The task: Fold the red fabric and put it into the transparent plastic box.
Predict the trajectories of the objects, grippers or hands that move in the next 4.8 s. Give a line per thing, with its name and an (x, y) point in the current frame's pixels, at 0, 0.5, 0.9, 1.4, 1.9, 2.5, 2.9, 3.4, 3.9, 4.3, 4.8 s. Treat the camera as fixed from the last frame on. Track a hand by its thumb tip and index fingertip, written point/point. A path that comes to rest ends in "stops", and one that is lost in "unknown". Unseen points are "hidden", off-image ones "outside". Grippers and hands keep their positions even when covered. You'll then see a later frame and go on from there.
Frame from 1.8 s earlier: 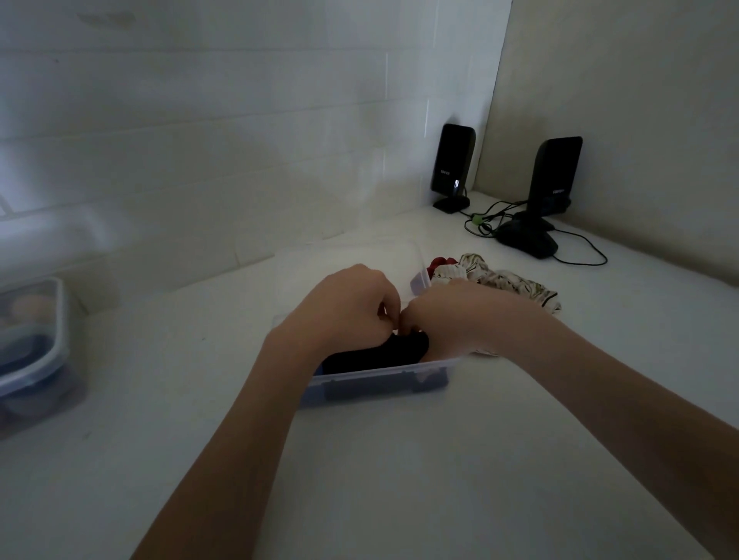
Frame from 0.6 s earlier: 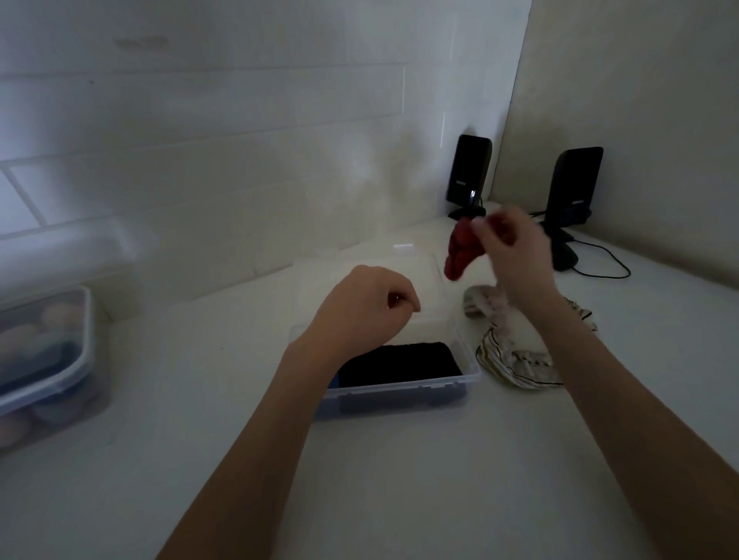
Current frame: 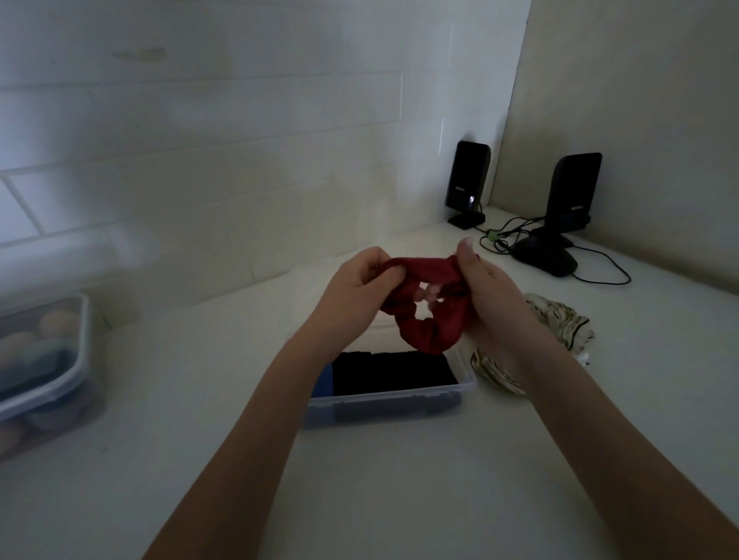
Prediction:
red fabric scrunchie: (430, 303) (408, 268) (411, 276) (408, 290) (373, 329) (333, 368) (340, 374) (340, 378) (346, 378) (349, 381) (351, 397)
left hand: (401, 266)/(402, 278) (382, 254)/(385, 208) (406, 295)/(409, 234) (400, 319)/(432, 258) (371, 345)/(383, 308) (328, 378)/(337, 337) (339, 360)/(333, 346) (339, 379)/(324, 366) (343, 392)/(327, 368) (346, 416)/(329, 374) (343, 369)/(371, 347)
right hand: (461, 237)/(427, 274) (400, 294)/(407, 267) (409, 290)/(401, 280) (409, 285)/(416, 283) (377, 315)/(375, 306) (336, 384)/(328, 353) (330, 386)/(342, 366) (335, 412)/(345, 378) (335, 401)/(336, 366) (386, 326)/(386, 322) (498, 327)/(505, 309)

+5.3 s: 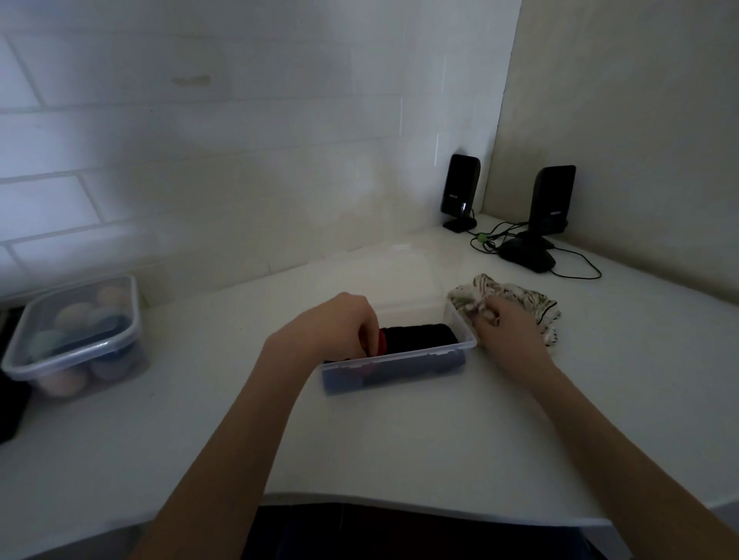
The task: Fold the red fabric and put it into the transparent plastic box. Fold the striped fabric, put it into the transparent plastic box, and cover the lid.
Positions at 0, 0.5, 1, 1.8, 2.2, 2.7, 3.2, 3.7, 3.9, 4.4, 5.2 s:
striped white fabric band: (506, 303) (468, 264) (435, 263) (439, 299) (436, 281) (434, 301) (415, 282) (418, 318) (420, 324) (421, 336) (409, 335)
left hand: (363, 354)/(374, 356) (442, 289)/(445, 263) (357, 230)/(380, 204) (430, 295)/(443, 211) (429, 282)/(419, 226) (432, 281)/(440, 251) (405, 275)/(388, 216) (402, 308)/(423, 293) (412, 338)/(421, 300) (403, 342)/(408, 311) (391, 344)/(416, 315)
right hand: (478, 312)/(476, 323) (463, 194)/(434, 230) (479, 243)/(487, 258) (425, 313)/(408, 276) (442, 288)/(439, 261) (446, 259)/(419, 260) (436, 272)/(437, 262) (450, 295)/(426, 300) (440, 314)/(418, 311) (441, 332)/(419, 312) (433, 319)/(440, 326)

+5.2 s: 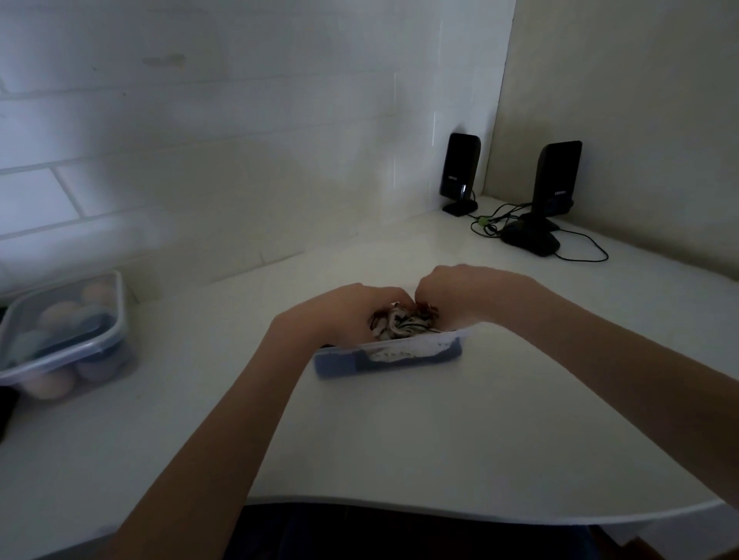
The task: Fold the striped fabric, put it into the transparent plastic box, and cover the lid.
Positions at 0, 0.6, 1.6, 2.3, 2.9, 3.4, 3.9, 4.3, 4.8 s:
red fabric scrunchie: (350, 349) (350, 349) (350, 349) (344, 324) (336, 306) stops
striped white fabric band: (405, 328) (418, 322) (409, 317) (402, 322) (406, 319) (403, 304) stops
transparent plastic box with hinged lid: (388, 348) (388, 348) (388, 348) (388, 348) (388, 348) (381, 326) (374, 301) stops
left hand: (387, 337)/(413, 306) (396, 327)/(403, 307) (343, 314)/(362, 283) (341, 330)/(356, 300) (315, 271)/(297, 271) (320, 277)/(332, 276) (306, 262)/(323, 270) (331, 293)/(331, 271) (341, 289)/(330, 265)
right hand: (431, 310)/(438, 317) (448, 317)/(420, 294) (416, 298)/(411, 276) (406, 320)/(384, 298) (451, 315)/(442, 301) (442, 275)/(440, 255) (457, 264)/(435, 272) (436, 289)/(433, 273) (428, 282)/(424, 264)

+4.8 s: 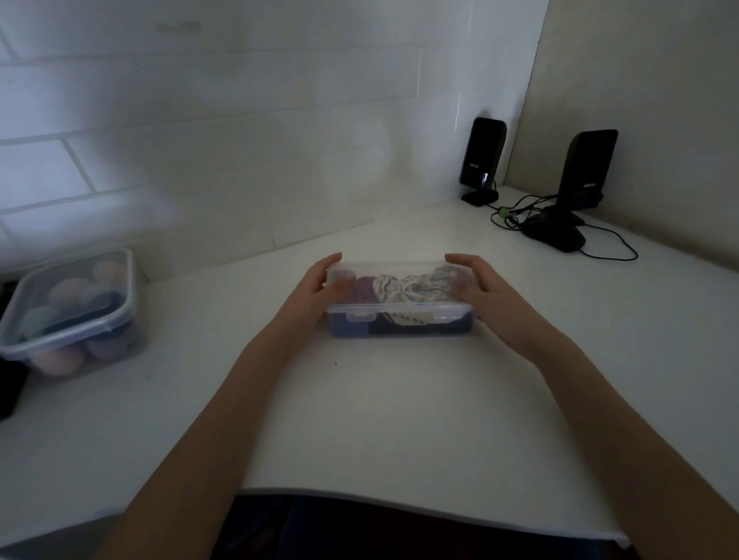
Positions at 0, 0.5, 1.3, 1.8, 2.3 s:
transparent plastic box with hinged lid: (402, 300) (403, 297) (353, 276) (214, 272) (204, 262)
left hand: (354, 277)/(344, 252) (377, 319)/(361, 262) (363, 317)/(345, 285) (245, 290)/(218, 262) (241, 286)/(218, 263)
right hand: (446, 274)/(442, 255) (434, 315)/(442, 261) (383, 282)/(370, 261) (254, 277)/(238, 259) (243, 264)/(233, 238)

